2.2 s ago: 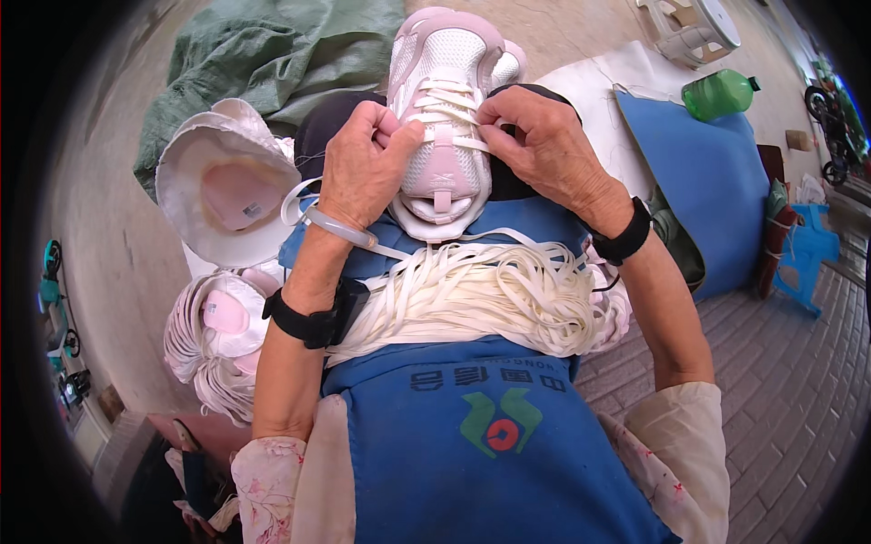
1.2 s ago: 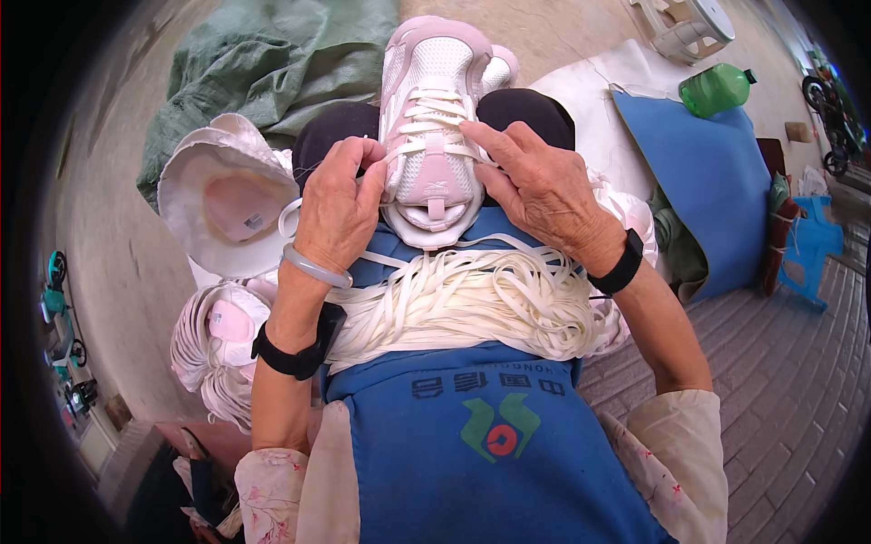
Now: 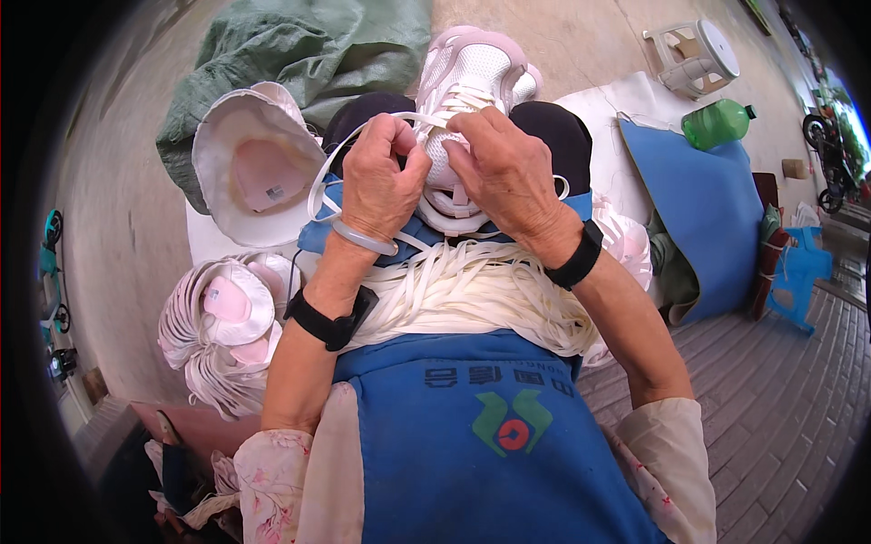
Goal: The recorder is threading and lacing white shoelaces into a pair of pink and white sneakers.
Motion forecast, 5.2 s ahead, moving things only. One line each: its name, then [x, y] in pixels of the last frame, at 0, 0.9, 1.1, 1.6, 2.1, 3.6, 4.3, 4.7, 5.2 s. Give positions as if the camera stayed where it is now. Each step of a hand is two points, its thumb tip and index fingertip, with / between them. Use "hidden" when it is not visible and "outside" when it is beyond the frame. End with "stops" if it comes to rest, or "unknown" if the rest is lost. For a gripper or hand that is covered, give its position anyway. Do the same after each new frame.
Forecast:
white shoelace: [446, 112] [436, 113] [437, 117] [461, 109] [463, 109] [475, 125] [474, 121] [502, 117] [493, 125]
left hand: [418, 142]/[407, 144] [429, 144]/[410, 146] [427, 145]/[410, 145] [444, 140]/[448, 123] [447, 133]/[445, 123] [447, 144]/[450, 137] [420, 123]/[413, 120] [404, 136]/[388, 127] [433, 155]/[408, 158]
right hand: [449, 153]/[455, 138] [449, 135]/[461, 132] [453, 142]/[464, 149] [464, 160]/[461, 150] [469, 147]/[470, 138] [574, 197]/[570, 189] [528, 164]/[524, 154] [694, 419]/[676, 420] [736, 484]/[717, 480]

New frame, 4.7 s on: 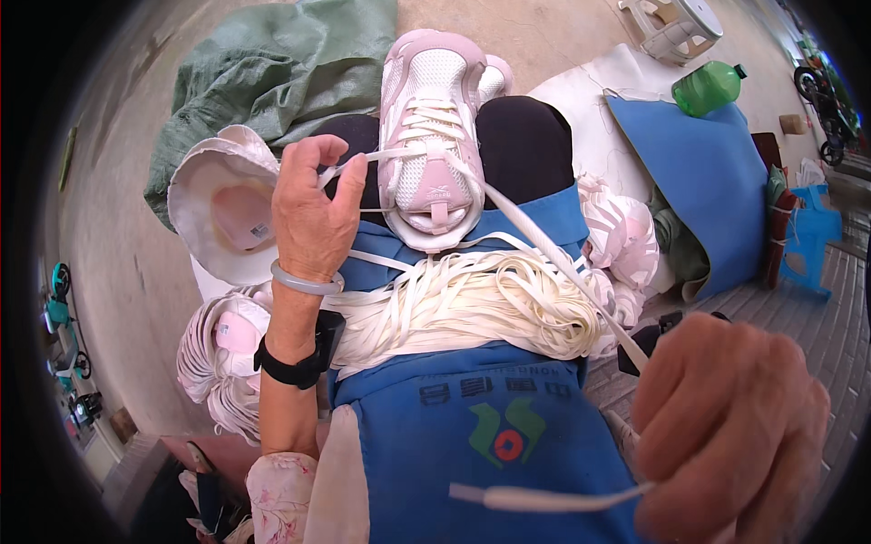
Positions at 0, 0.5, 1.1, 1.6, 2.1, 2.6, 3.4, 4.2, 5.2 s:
white shoelace: [434, 136] [429, 146] [446, 136] [447, 131] [428, 124] [433, 127] [445, 96] [438, 105] [427, 123]
left hand: [365, 162]/[348, 155] [400, 174]/[377, 180] [396, 160]/[376, 164] [395, 141]/[375, 148] [284, 179]/[282, 178] [115, 284]/[117, 269] [396, 125]/[377, 138] [382, 127]/[374, 140] [379, 166]/[382, 162]
right hand: [665, 463]/[643, 463] [723, 518]/[708, 506] [751, 489]/[731, 482] [747, 449]/[716, 442] [624, 196]/[625, 166] [527, 140]/[523, 133] [433, 128]/[436, 117] [411, 146]/[415, 133] [526, 150]/[534, 134]

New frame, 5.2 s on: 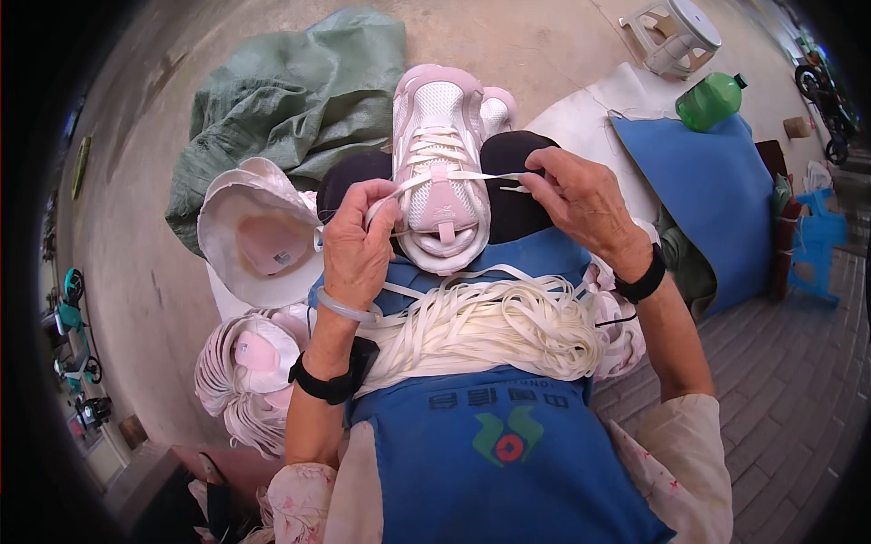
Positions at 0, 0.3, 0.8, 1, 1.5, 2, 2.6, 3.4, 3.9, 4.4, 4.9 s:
left hand: [394, 200]/[398, 196] [391, 195]/[392, 190] [388, 185]/[390, 175] [390, 178]/[397, 172] [388, 174]/[380, 168] [393, 174]/[385, 170] [389, 176]/[379, 172] [414, 202]/[397, 179] [398, 193]/[397, 172] [409, 194]/[422, 177] [405, 194]/[396, 180]
right hand: [532, 183]/[539, 168] [473, 183]/[477, 169] [520, 236]/[527, 217] [522, 239]/[526, 225] [499, 186]/[503, 181] [495, 173]/[499, 176] [491, 171]/[499, 173] [469, 206]/[493, 181] [490, 198]/[484, 180] [479, 198]/[480, 185] [423, 264]/[431, 255]

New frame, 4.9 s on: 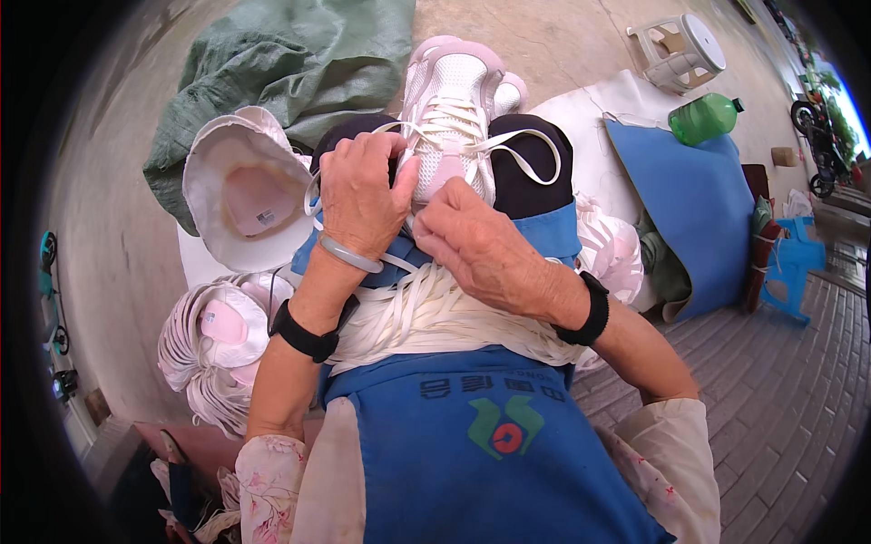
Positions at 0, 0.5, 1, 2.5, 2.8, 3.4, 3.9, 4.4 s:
left hand: [411, 161]/[405, 145] [409, 158]/[406, 146] [412, 188]/[408, 192] [206, 160]/[217, 202] [346, 224]/[351, 209] [365, 181]/[351, 173] [373, 224]/[367, 231] [389, 167]/[384, 166]
right hand: [427, 234]/[436, 224] [423, 167]/[429, 157] [442, 307]/[451, 303] [516, 210]/[521, 212] [518, 214]/[508, 205] [530, 183]/[517, 169] [507, 170]/[508, 168] [501, 173]/[507, 175]

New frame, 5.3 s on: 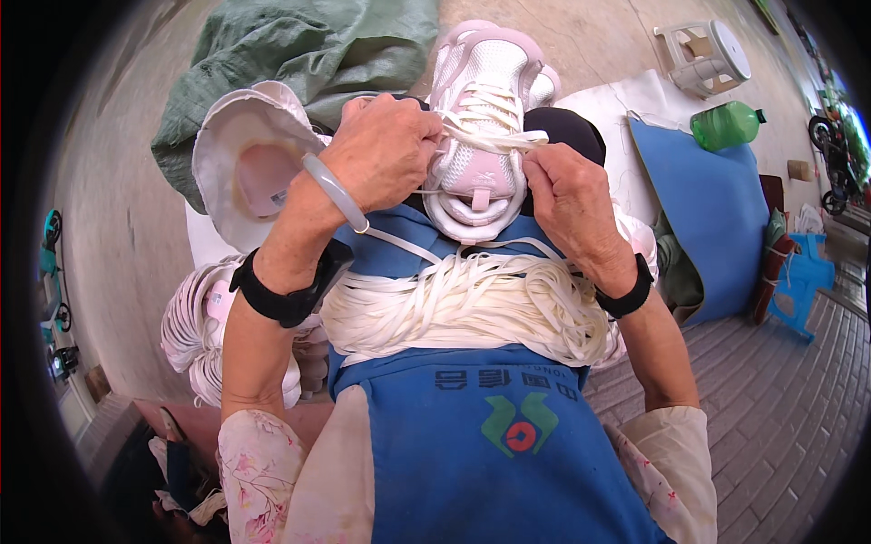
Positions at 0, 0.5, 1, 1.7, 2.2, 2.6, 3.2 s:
right hand: [529, 166]/[532, 160] [526, 192]/[539, 172] [525, 186]/[522, 164] [502, 184]/[507, 173] [479, 179]/[486, 165] [460, 163]/[468, 157] [454, 162]/[459, 159]

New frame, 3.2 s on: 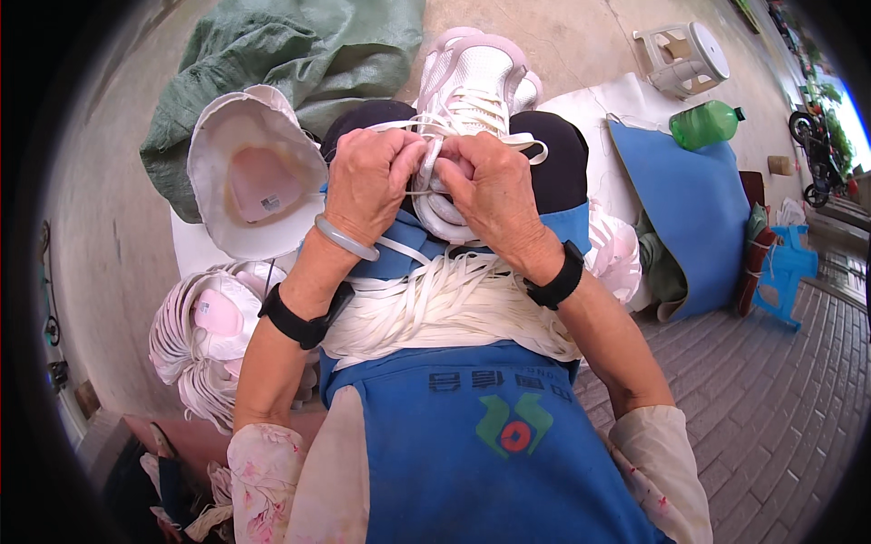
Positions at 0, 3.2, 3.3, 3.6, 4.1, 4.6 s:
pink and white sneaker upper: [467, 129] [249, 192] stops
white shoelace: [470, 120] [210, 224] [210, 224] [210, 224] hidden hidden
left hand: [422, 148]/[416, 146] [393, 156]/[386, 126] [430, 156]/[419, 115] [421, 176]/[423, 127] [415, 181]/[441, 115] [409, 174]/[436, 112]
right hand: [443, 164]/[447, 161] [491, 137]/[508, 126] [490, 139]/[506, 126] [492, 161]/[506, 145] [475, 173]/[493, 152] [485, 153]/[499, 137]

